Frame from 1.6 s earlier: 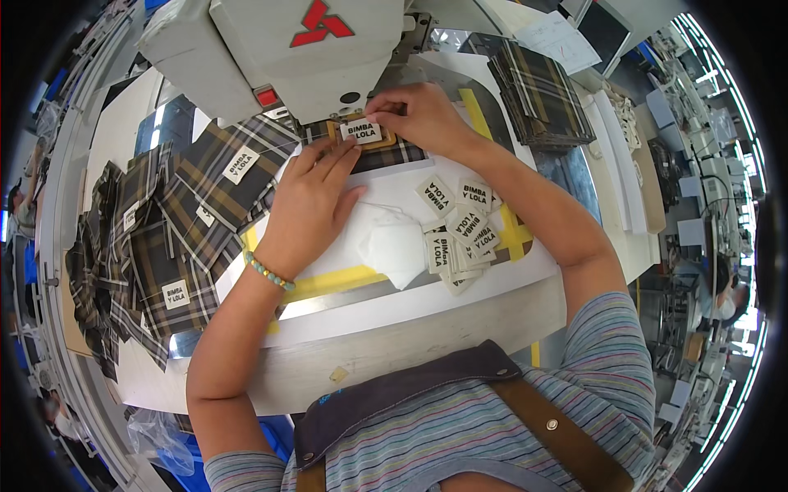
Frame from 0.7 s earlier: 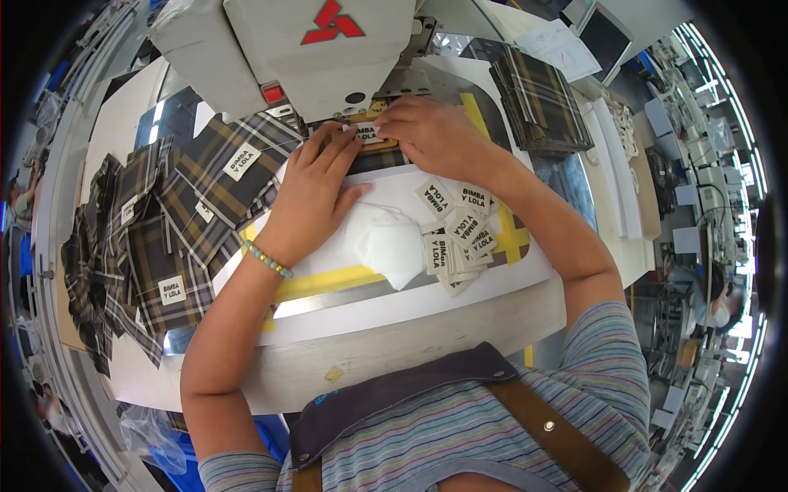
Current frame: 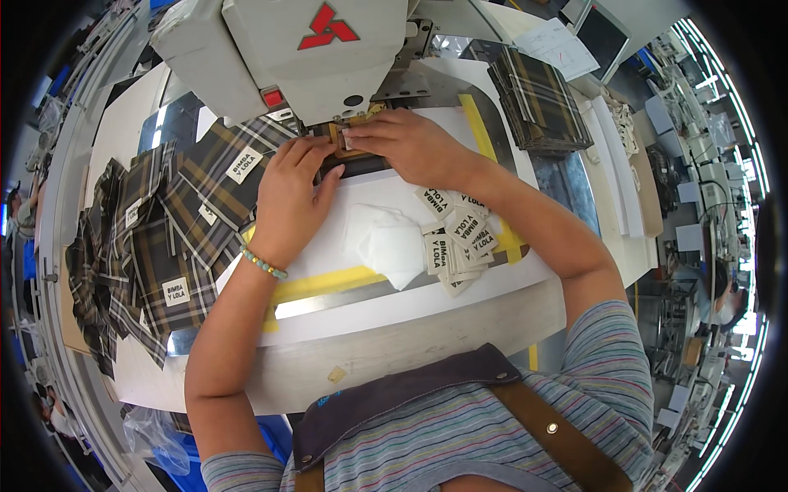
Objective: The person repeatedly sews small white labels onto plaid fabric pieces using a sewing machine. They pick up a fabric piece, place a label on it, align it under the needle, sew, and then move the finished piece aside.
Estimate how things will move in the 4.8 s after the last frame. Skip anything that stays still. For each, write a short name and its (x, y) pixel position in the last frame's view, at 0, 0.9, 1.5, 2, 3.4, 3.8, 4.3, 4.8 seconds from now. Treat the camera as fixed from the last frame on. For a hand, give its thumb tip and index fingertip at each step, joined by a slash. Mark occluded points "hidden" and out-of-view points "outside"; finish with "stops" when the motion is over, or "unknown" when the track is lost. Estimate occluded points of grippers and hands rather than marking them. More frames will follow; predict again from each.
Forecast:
plaid fabric piece: (363, 145) (363, 145) (363, 145) (363, 145) (360, 139) (355, 142) (351, 136) (342, 136)
white brand label: (355, 138) (354, 137) (352, 134) (357, 126) (349, 137) (347, 139) (344, 129) (336, 130)
left hand: (337, 172)/(332, 148) (315, 184)/(313, 147) (312, 183)/(311, 145) (291, 187)/(292, 148) (338, 175)/(348, 144) (330, 171)/(345, 145) (329, 158)/(345, 129) (283, 169)/(280, 146)
right hand: (384, 151)/(353, 145) (379, 148)/(357, 145) (379, 144)/(354, 141) (392, 130)/(370, 122) (466, 97)/(454, 90) (464, 96)/(453, 89) (465, 103)/(451, 93) (415, 151)/(398, 132)

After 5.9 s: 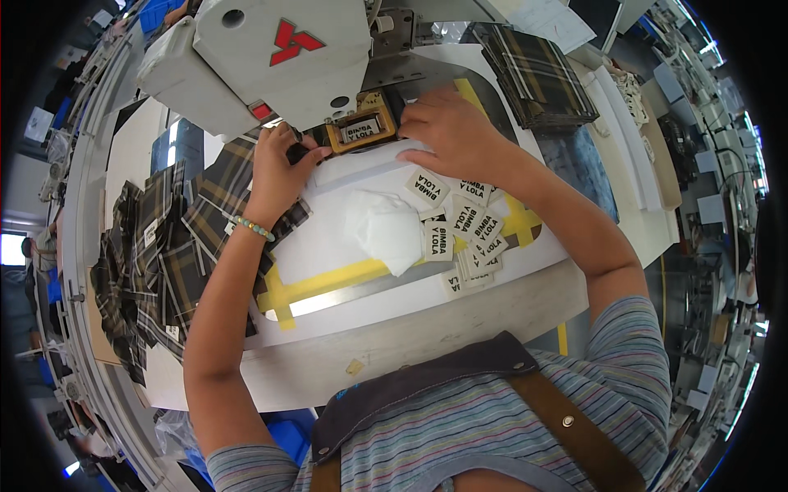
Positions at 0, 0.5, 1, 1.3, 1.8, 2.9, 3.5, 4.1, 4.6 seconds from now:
plaid fabric piece: (357, 130) (273, 170) (263, 185) (243, 184) (229, 187) stops
white brand label: (359, 130) (281, 183) (255, 197) (244, 196) (225, 195) stops
thin white backing sheet: hidden hidden (387, 225) (388, 225) (378, 209) (382, 165) (367, 152) (364, 146) (363, 146)
left hand: (326, 155)/(310, 150) (259, 223)/(244, 223) (248, 197)/(242, 167) (270, 191)/(255, 152) (362, 223)/(354, 198) (360, 192)/(360, 175) (377, 214)/(369, 166) (376, 211)/(366, 164) (388, 205)/(370, 151)
right hand: (406, 155)/(411, 138) (396, 189)/(385, 180) (418, 195)/(414, 178) (399, 240)/(407, 216) (386, 210)/(379, 201) (421, 143)/(421, 140) (418, 140)/(403, 119) (399, 182)/(384, 146) (399, 177)/(383, 144)

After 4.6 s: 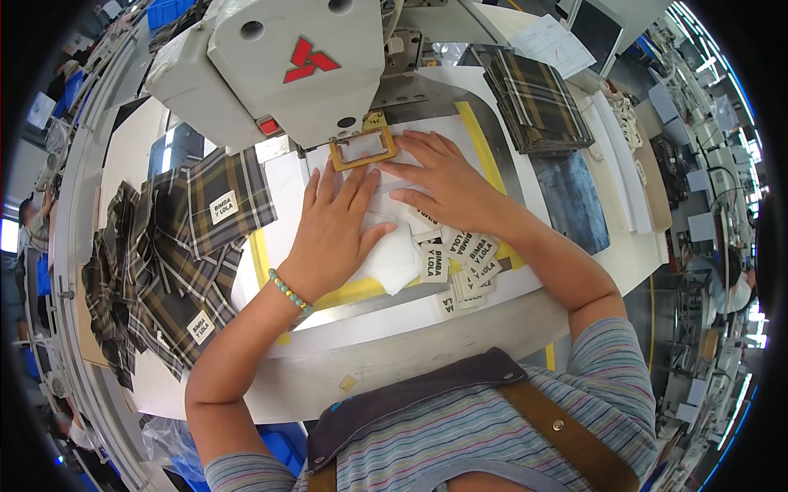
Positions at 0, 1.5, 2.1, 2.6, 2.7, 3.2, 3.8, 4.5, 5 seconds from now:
plaid fabric piece: (537, 98) (529, 92) (481, 103) (441, 139) (435, 137) (362, 157) stops
left hand: (385, 225)/(370, 171) (399, 289)/(401, 221) (406, 222)/(428, 170) (394, 178)/(402, 170) (387, 182)/(394, 178) (305, 209)/(315, 191) (315, 234)/(324, 203) stops
right hand: (397, 198)/(383, 165) (532, 117)/(534, 116) (456, 140)/(457, 138) (468, 186)/(468, 177) (476, 181)/(474, 173) (420, 179)/(412, 163) (432, 194)/(416, 161) (441, 201)/(421, 171) (435, 214)/(420, 169)

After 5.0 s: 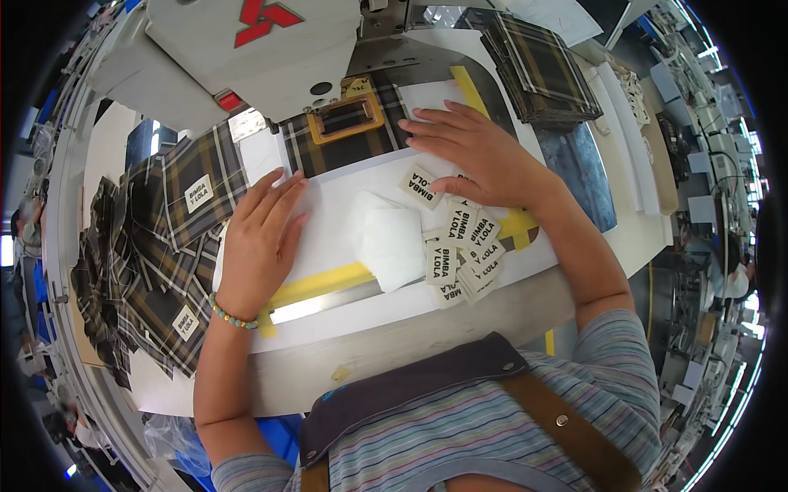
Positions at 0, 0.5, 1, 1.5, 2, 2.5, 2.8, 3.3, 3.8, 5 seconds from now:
white brand label: (422, 186) (422, 186) (423, 188) (362, 175) (377, 143) (344, 123) (345, 121) (346, 122) (346, 124) (337, 124)
left hand: (295, 216)/(304, 181) (296, 217)/(303, 184) (295, 214)/(303, 183) (363, 191)/(362, 183) (338, 173)/(336, 146) (343, 186)/(346, 154) (342, 183)/(343, 148) (344, 184)/(343, 137) (346, 183)/(342, 137) (312, 183)/(307, 145)
right hand: (430, 189)/(412, 139) (429, 181)/(414, 143) (416, 180)/(418, 168) (382, 171)/(379, 160) (388, 133)/(385, 131) (357, 109)/(357, 104) (358, 108)/(355, 104) (366, 110)/(357, 101) (390, 131)/(371, 123) (368, 140)/(345, 132)

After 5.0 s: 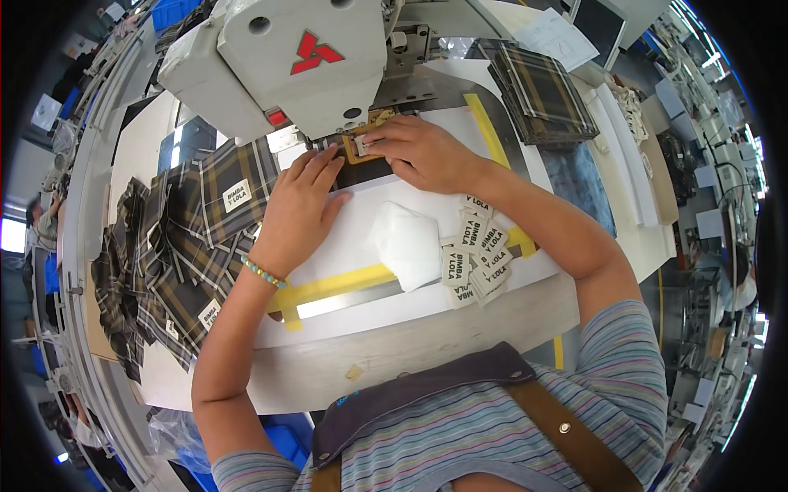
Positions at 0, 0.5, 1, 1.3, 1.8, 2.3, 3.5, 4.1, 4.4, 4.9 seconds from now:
plaid fabric piece: (363, 157) (363, 157) (363, 157) (363, 157) (363, 157) (363, 153) (354, 149) (346, 144) (346, 144) (372, 145)
white brand label: (364, 144) (366, 144) (363, 143) (362, 132) (372, 130) (353, 144) (351, 139) (343, 138) (343, 138) (372, 141)
left hand: (341, 195)/(338, 161) (341, 197)/(337, 163) (340, 193)/(334, 161) (333, 189)/(329, 154) (318, 205)/(327, 176) (344, 192)/(360, 156) (343, 175)/(351, 148) (301, 184)/(302, 157) (313, 180)/(305, 151) (336, 167)/(326, 158)
right hand: (391, 159)/(370, 151) (392, 159)/(368, 152) (390, 153)/(367, 151) (388, 142)/(365, 140) (464, 98)/(451, 88) (462, 96)/(452, 88) (459, 107)/(450, 102) (424, 139)/(412, 121) (408, 161)/(401, 142) (420, 165)/(419, 151)

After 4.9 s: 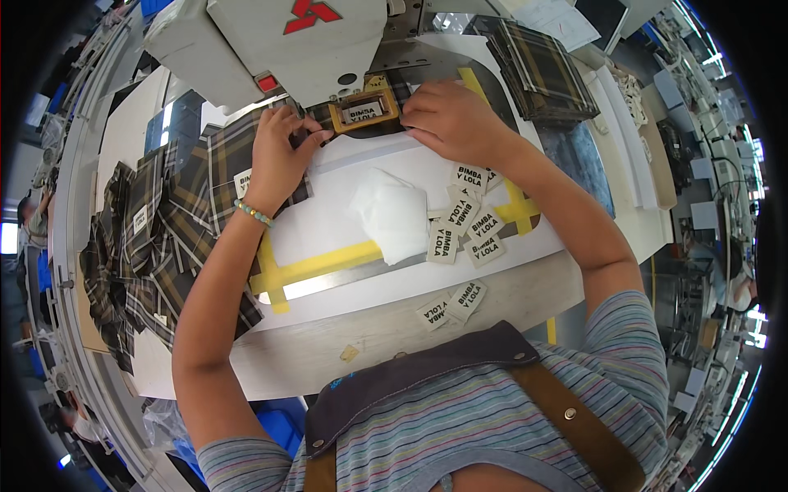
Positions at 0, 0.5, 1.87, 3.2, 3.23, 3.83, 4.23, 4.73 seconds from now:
plaid fabric piece: (362, 118) (264, 145) (268, 161) stops
white brand label: (362, 113) (271, 157) (269, 167) stops
small bunch of white labels: (451, 305) (451, 305) (449, 307) (444, 199) (443, 200) (477, 179) (472, 190) (477, 174)
left hand: (325, 141)/(314, 132) (239, 193)/(232, 193) (412, 329)/(421, 305) (432, 194)/(444, 196) (433, 193)/(445, 195) (423, 185)/(440, 174) (439, 203)/(454, 142) (439, 261)/(452, 161)
right hand: (413, 138)/(411, 123) (415, 158)/(408, 147) (477, 320)/(477, 309) (459, 197)/(448, 180) (458, 198)/(448, 181) (488, 176)/(473, 160) (479, 195)/(465, 182) (480, 180)/(470, 141)

